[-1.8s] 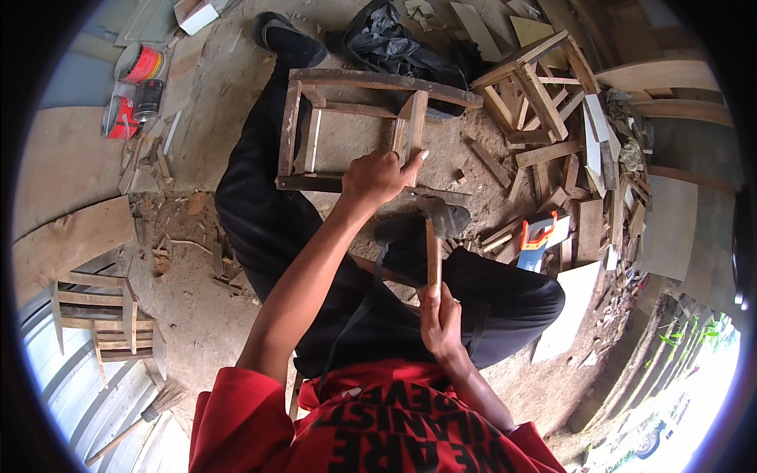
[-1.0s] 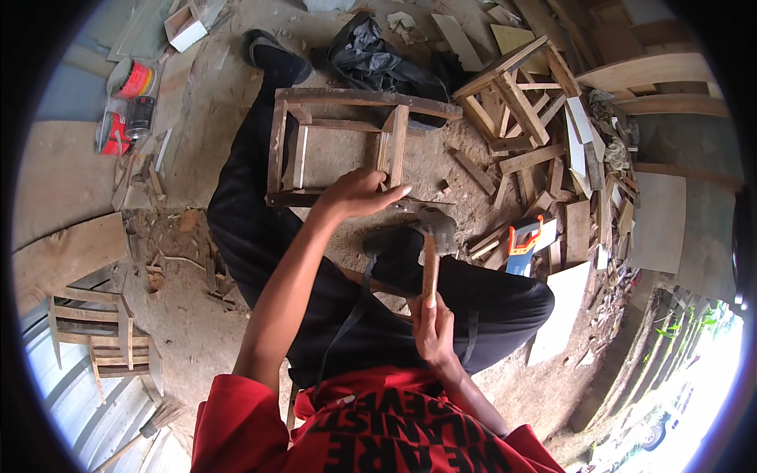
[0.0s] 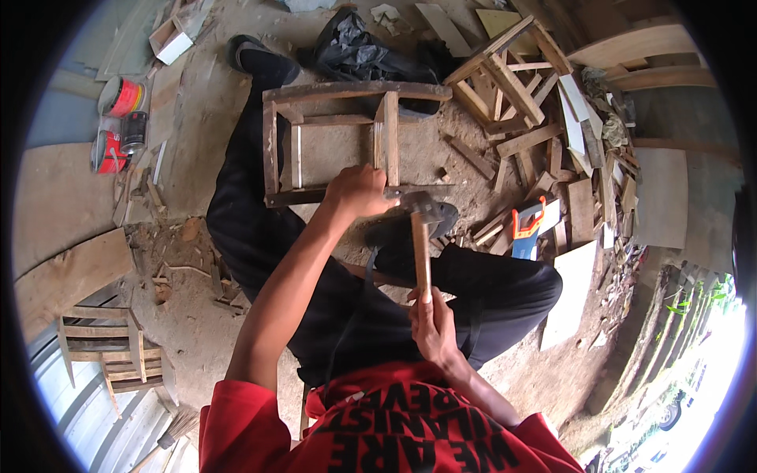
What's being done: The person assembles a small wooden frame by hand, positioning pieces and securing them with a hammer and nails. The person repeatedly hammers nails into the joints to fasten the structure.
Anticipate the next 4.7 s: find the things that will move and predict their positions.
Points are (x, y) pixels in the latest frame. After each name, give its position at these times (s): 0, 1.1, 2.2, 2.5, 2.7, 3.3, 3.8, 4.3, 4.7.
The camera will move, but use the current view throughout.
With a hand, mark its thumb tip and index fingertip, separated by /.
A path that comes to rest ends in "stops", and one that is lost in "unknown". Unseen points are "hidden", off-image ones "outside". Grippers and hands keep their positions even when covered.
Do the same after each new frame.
claw hammer with wooden handle: (421, 246) (479, 298) (411, 247) (427, 246) (437, 245) (442, 249) (488, 292) (433, 247) (504, 286)
left hand: (393, 203)/(372, 187) (388, 206)/(369, 190) (389, 207)/(370, 190) (386, 205)/(372, 188) (390, 208)/(371, 190) (393, 206)/(370, 185) (381, 200)/(370, 190) stops
right hand: (427, 299)/(414, 300) (439, 327)/(429, 317) (420, 291)/(416, 301) (428, 296)/(418, 306) (441, 301)/(423, 315) (440, 292)/(422, 309) (440, 318)/(434, 308) (432, 291)/(420, 303) (455, 315)/(438, 309)

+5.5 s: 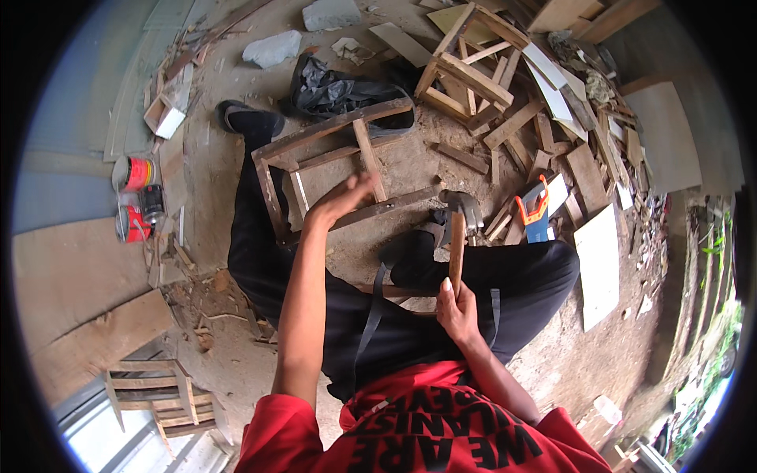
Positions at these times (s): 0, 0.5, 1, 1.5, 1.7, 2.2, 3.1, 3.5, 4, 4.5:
small dark wooden stool frame: (341, 171) (343, 170) (345, 188) (348, 197) (357, 198) (348, 165) stops
claw hammer with wooden handle: (457, 244) (471, 248) (466, 246) (465, 243) (464, 239) (465, 242) (428, 143) (427, 146) (427, 141) (433, 147)
left hand: (380, 185)/(369, 186) (358, 127)/(368, 150) (320, 126)/(348, 143) (341, 153)/(342, 159) (366, 175)/(363, 164) (368, 139)/(368, 133) (377, 137)/(376, 133) stops
right hand: (447, 281)/(442, 297) (471, 268)/(448, 281) (473, 265)/(444, 281) (471, 265)/(444, 279) (455, 265)/(444, 276) (448, 268)/(449, 279) (436, 184)/(444, 185) (433, 187)/(440, 191) stops

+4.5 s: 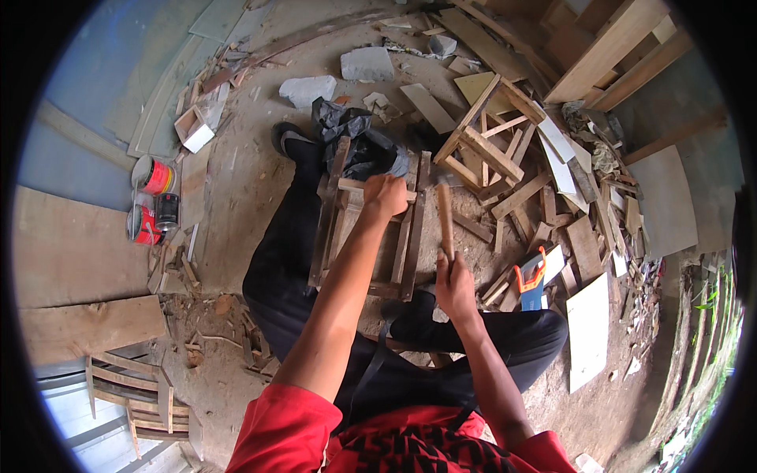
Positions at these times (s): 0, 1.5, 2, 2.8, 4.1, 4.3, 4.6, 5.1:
claw hammer with wooden handle: (446, 219) (448, 221) (451, 214) (451, 214) (441, 222) (462, 243) (461, 268) (462, 258)
left hand: (395, 196)/(393, 193) (397, 199)/(396, 196) (394, 195)/(393, 193) (394, 194)/(392, 193) (393, 194)/(391, 193) (391, 197)/(390, 191) (402, 180)/(397, 174) (428, 185)/(396, 186)
right hand: (442, 257)/(447, 260) (455, 251)/(457, 259) (450, 253)/(457, 261) (442, 253)/(447, 265) (443, 255)/(441, 268) (454, 275)/(445, 291) (458, 288)/(446, 308) (453, 283)/(444, 300)

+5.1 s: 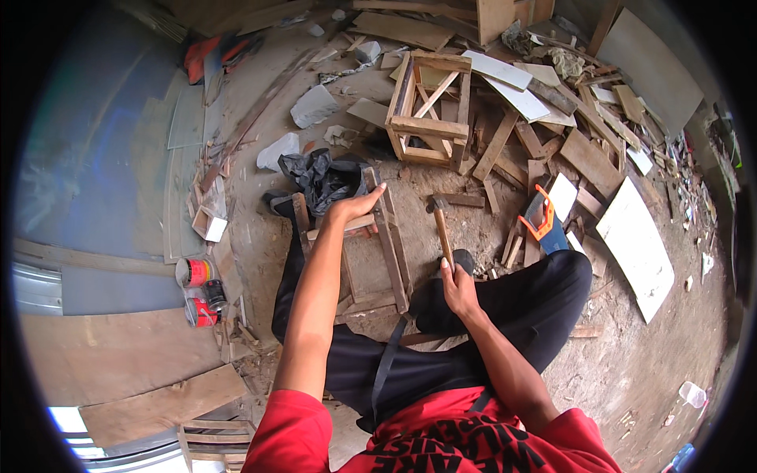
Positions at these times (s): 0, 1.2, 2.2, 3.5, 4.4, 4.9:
claw hammer with wooden handle: (442, 234) (451, 233) (390, 215) (376, 173) (397, 220) (404, 93)
left hand: (378, 187)/(365, 199) (379, 183)/(373, 197) (362, 198)/(359, 211) stops
right hand: (441, 262)/(446, 280) (448, 265)/(451, 285) (406, 239)/(409, 269) (391, 216)/(391, 246) (409, 247)/(414, 275) (419, 165)/(398, 203)

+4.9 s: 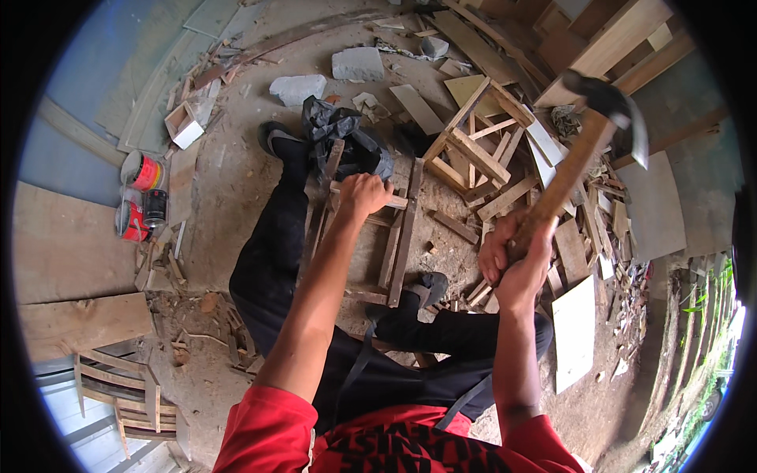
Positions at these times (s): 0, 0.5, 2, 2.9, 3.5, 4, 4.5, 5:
claw hammer with wooden handle: (574, 163) (444, 256) (437, 235) (424, 240) (432, 224) (559, 205) (456, 225) (520, 171)
right hand: (547, 222)/(498, 235) (444, 290)/(426, 307) (437, 271)/(423, 291) (423, 272)/(413, 295) (439, 253)/(427, 278) (506, 257)/(474, 258) (451, 264)/(433, 281) (523, 240)/(478, 251)

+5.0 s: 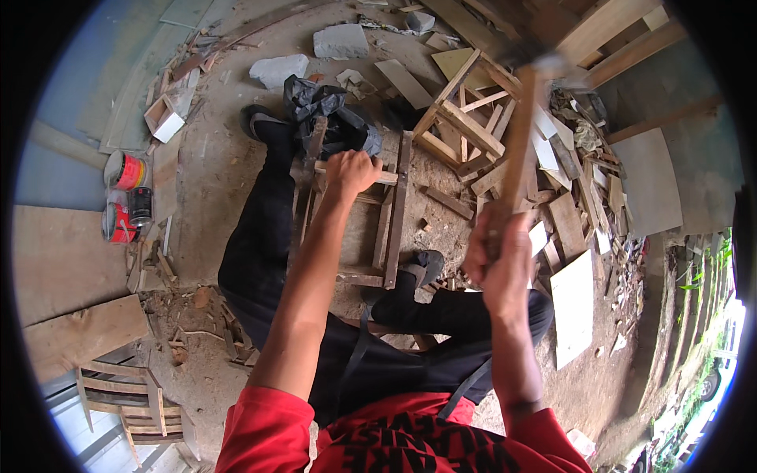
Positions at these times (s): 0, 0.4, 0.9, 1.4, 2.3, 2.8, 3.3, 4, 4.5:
claw hammer with wooden handle: (520, 142) (421, 208) (450, 186) (630, 132) (423, 201) (647, 216) (441, 209) (636, 167) (443, 219)
right hand: (527, 216)/(477, 228) (439, 244)/(423, 267) (449, 233)/(429, 256) (596, 216)/(533, 209) (433, 232)/(423, 257) (580, 252)/(512, 217) (440, 251)/(426, 273) (566, 222)/(504, 226) (442, 253)/(429, 275)

